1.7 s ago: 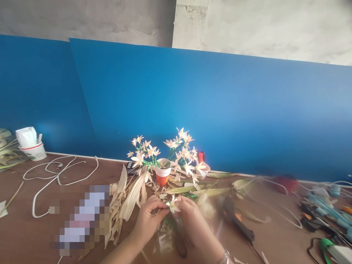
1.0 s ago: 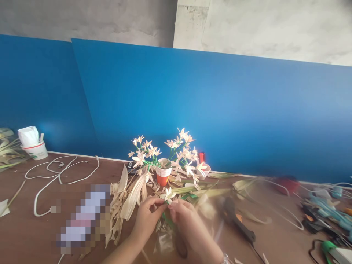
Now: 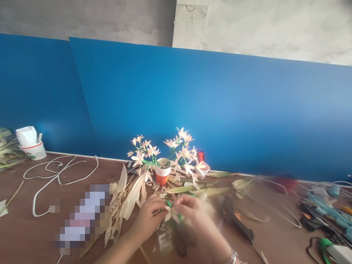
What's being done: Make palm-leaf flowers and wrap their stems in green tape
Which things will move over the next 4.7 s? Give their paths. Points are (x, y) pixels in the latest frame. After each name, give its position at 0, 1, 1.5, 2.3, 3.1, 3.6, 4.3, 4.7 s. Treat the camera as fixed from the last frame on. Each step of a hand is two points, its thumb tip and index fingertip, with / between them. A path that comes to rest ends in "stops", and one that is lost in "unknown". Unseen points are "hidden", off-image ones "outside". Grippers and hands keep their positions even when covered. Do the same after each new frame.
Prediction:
cream palm-leaf flower: (172, 213) (162, 195) (151, 190) (151, 204) (154, 194) (155, 201) (151, 201) (151, 199)
left hand: (167, 210)/(169, 215) (155, 198)/(154, 198) (146, 195)/(145, 195) (146, 202)/(142, 212) (144, 196)/(142, 203) (153, 199)/(150, 204) (149, 197)/(154, 199) (148, 196)/(153, 198)
right hand: (175, 204)/(177, 209) (174, 199)/(176, 206) (163, 202)/(156, 196) (163, 205)/(153, 201) (159, 201)/(157, 201) (158, 213)/(153, 215) (158, 222)/(154, 221) (157, 218)/(155, 217)

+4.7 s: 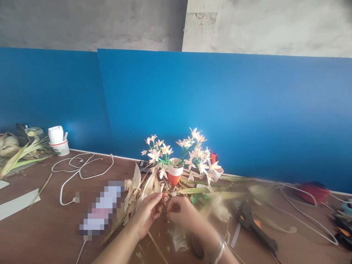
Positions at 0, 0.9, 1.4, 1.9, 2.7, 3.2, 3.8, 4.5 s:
cream palm-leaf flower: (164, 197) (165, 197) (163, 193) (158, 191) (159, 191) (161, 193) (162, 194) (159, 191)
left hand: (163, 193)/(166, 196) (163, 194)/(168, 196) (165, 197)/(166, 203) (163, 193)/(163, 201) (162, 195)/(165, 196) (164, 199)/(168, 199) (165, 200)/(169, 200) (163, 197)/(166, 195)
right hand: (171, 217)/(169, 215) (166, 207)/(167, 212) (168, 207)/(166, 211) (169, 210)/(166, 211) (169, 213)/(167, 212) (169, 210)/(168, 213) (169, 209)/(168, 211) (172, 209)/(168, 208)

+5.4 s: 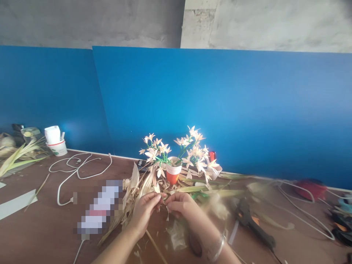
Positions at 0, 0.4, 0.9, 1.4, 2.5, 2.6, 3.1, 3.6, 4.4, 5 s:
cream palm-leaf flower: (158, 190) (157, 190) (158, 190) (157, 190) (159, 192) (159, 192) (160, 192) (161, 193) (175, 193) (187, 209)
left hand: (162, 196)/(165, 195) (162, 196)/(165, 195) (162, 197)/(166, 197) (162, 197)/(165, 196) (164, 198)/(168, 199) (164, 198)/(168, 199) (163, 197)/(168, 198) (165, 197)/(169, 200) (177, 203)/(177, 207) (187, 213)/(183, 213)
right hand: (169, 207)/(166, 207) (170, 208)/(167, 207) (170, 207)/(167, 207) (170, 207)/(167, 208) (169, 205)/(168, 208) (168, 206)/(168, 209) (166, 203)/(167, 204) (163, 201)/(167, 204) (183, 185)/(182, 195) (190, 196)/(191, 203)

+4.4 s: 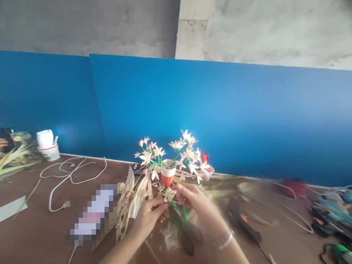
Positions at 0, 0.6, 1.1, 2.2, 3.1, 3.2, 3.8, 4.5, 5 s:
cream palm-leaf flower: (168, 195) (179, 209) (179, 221) (168, 200) (170, 200) stops
black hot glue gun: (241, 221) (241, 221) (241, 221) (241, 221) (241, 221) (241, 221) (241, 221) (230, 202) (186, 216)
left hand: (170, 204)/(170, 209) (179, 214)/(176, 214) (181, 222)/(177, 226) (166, 204)/(165, 208) (173, 208)/(169, 211) (173, 209)/(170, 211) (172, 209)/(171, 212) stops
right hand: (175, 187)/(175, 197) (182, 196)/(183, 203) (177, 208)/(180, 213) (166, 206)/(167, 222) (174, 198)/(180, 211) (174, 200)/(181, 210) (187, 199)/(192, 211) (228, 210)/(227, 207) (184, 218)/(189, 225)

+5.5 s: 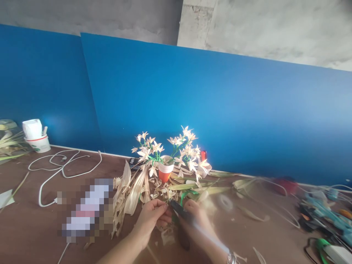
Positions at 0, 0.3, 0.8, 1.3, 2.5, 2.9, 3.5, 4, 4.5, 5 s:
cream palm-leaf flower: (168, 194) (168, 194) (168, 194) (168, 194) (162, 187) (162, 187) (163, 188) (168, 192) (181, 207) (181, 213)
black hot glue gun: (183, 213) (183, 213) (183, 214) (183, 214) (207, 217) (230, 214) (236, 219) stops
strip of green tape: (186, 194) (186, 194) (186, 194) (186, 194) (186, 194) (186, 194) (183, 201) (184, 196) (187, 192) (188, 201)
left hand: (170, 203)/(168, 208) (170, 203)/(167, 208) (170, 203)/(167, 208) (170, 203)/(168, 208) (164, 198)/(161, 200) (163, 198)/(160, 200) (163, 197)/(162, 199) (168, 203)/(168, 206) (180, 219)/(177, 220) (173, 216)/(173, 221)
right hand: (182, 216)/(185, 222) (182, 217)/(185, 224) (183, 217)/(186, 225) (184, 218)/(186, 225) (209, 220)/(207, 219) (238, 222)/(232, 213) (184, 198)/(185, 205) (186, 188)/(185, 195) (190, 182)/(189, 190) unknown

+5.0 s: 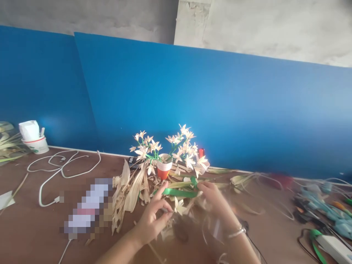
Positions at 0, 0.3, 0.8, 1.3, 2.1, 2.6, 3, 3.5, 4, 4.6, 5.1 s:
cream palm-leaf flower: (179, 208) (186, 223) (187, 225) (177, 208) (162, 185) (163, 185) (164, 186) (165, 188) stops
strip of green tape: (181, 193) (174, 196) (172, 197) (171, 190) (163, 192) (163, 192) (163, 194) stops
left hand: (171, 211)/(171, 215) (174, 223)/(176, 227) (172, 228)/(177, 231) (168, 213)/(170, 217) (162, 195)/(161, 195) (163, 197)/(165, 197) (164, 199)/(166, 201) (165, 200)/(166, 204) stops

